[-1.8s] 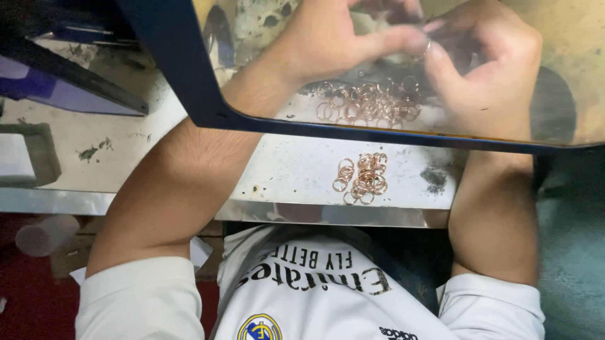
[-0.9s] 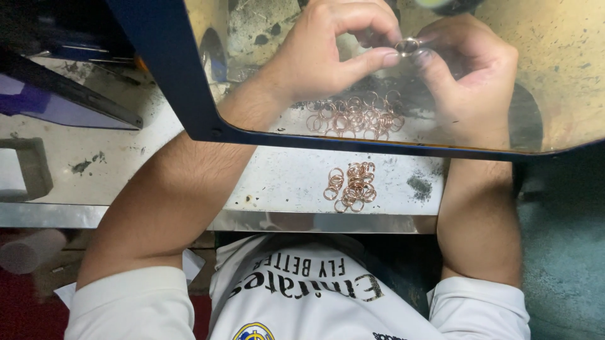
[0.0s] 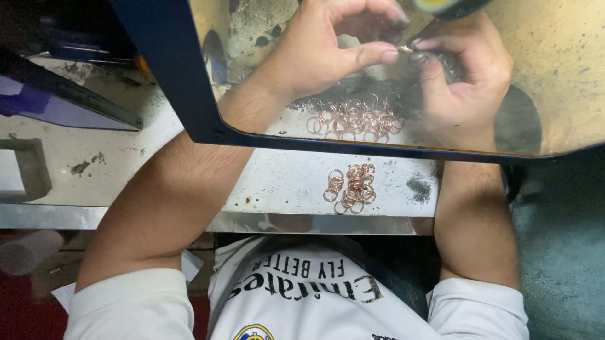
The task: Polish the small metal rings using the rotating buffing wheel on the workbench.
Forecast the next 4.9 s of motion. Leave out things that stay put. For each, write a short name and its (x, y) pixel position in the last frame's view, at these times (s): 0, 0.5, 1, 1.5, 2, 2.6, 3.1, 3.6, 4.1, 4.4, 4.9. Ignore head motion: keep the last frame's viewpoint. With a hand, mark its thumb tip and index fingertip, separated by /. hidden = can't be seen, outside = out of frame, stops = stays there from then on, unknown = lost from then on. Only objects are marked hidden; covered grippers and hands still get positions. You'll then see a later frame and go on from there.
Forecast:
small shiny metal ring: (406, 49) (408, 56) (415, 32) (421, 18) (417, 15) (422, 24) (420, 21) (420, 20) (425, 31) (419, 19) (422, 26)
left hand: (400, 56)/(402, 27) (405, 66)/(399, 55) (413, 44)/(410, 33) (411, 19)/(415, 17) (411, 18)/(407, 35) (419, 29)/(417, 22) (413, 22)/(414, 21) (412, 20)/(414, 18) (419, 35)/(420, 30) (414, 21)/(414, 20) (416, 24)/(420, 25)
right hand: (418, 47)/(419, 46) (419, 53)/(422, 49) (415, 35)/(418, 36) (424, 22)/(420, 36) (420, 21)/(418, 39) (428, 23)/(421, 14) (426, 25)/(418, 28) (422, 27)/(415, 29) (425, 40)/(425, 36) (422, 31)/(416, 28) (418, 31)/(419, 38)

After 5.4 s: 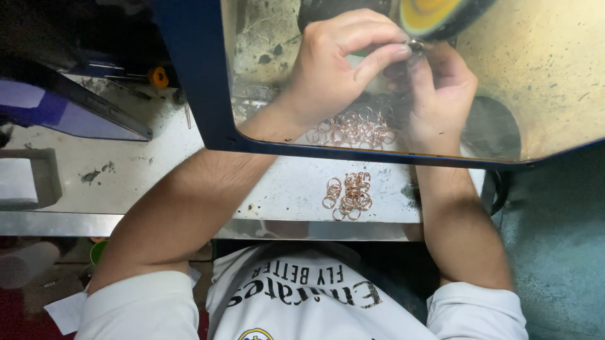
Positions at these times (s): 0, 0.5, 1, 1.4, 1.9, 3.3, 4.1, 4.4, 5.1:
small shiny metal ring: (414, 46) (405, 33) (420, 73) (413, 59) (407, 36) (403, 68) (409, 47) (413, 48) (416, 47)
left hand: (409, 47)/(407, 43) (399, 38)/(397, 36) (410, 77)/(415, 64) (410, 64)/(407, 53) (405, 40)/(399, 40) (399, 63)/(399, 65) (401, 54)/(406, 43) (402, 56)/(413, 45) (406, 59)/(416, 45)
right hand: (413, 51)/(411, 50) (409, 42)/(397, 48) (419, 70)/(424, 62) (408, 59)/(408, 54) (406, 40)/(394, 41) (395, 73)/(409, 67) (407, 50)/(417, 48) (412, 55)/(420, 52) (415, 55)/(421, 53)

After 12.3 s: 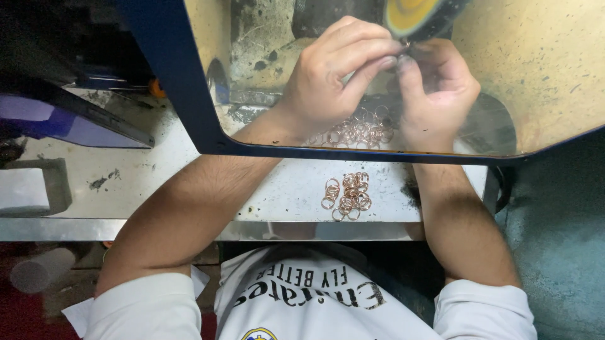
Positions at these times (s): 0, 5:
right hand: (404, 57)/(413, 54) (359, 65)/(354, 54)

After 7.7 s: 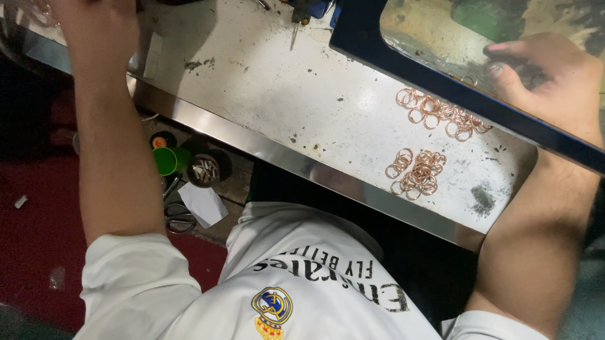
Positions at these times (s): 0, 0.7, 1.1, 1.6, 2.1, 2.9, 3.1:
left hand: (140, 30)/(113, 23) (143, 22)/(118, 17) (141, 19)/(117, 14) (144, 16)/(122, 13) (138, 16)/(116, 15) (142, 13)/(123, 13) (147, 12)/(129, 13)

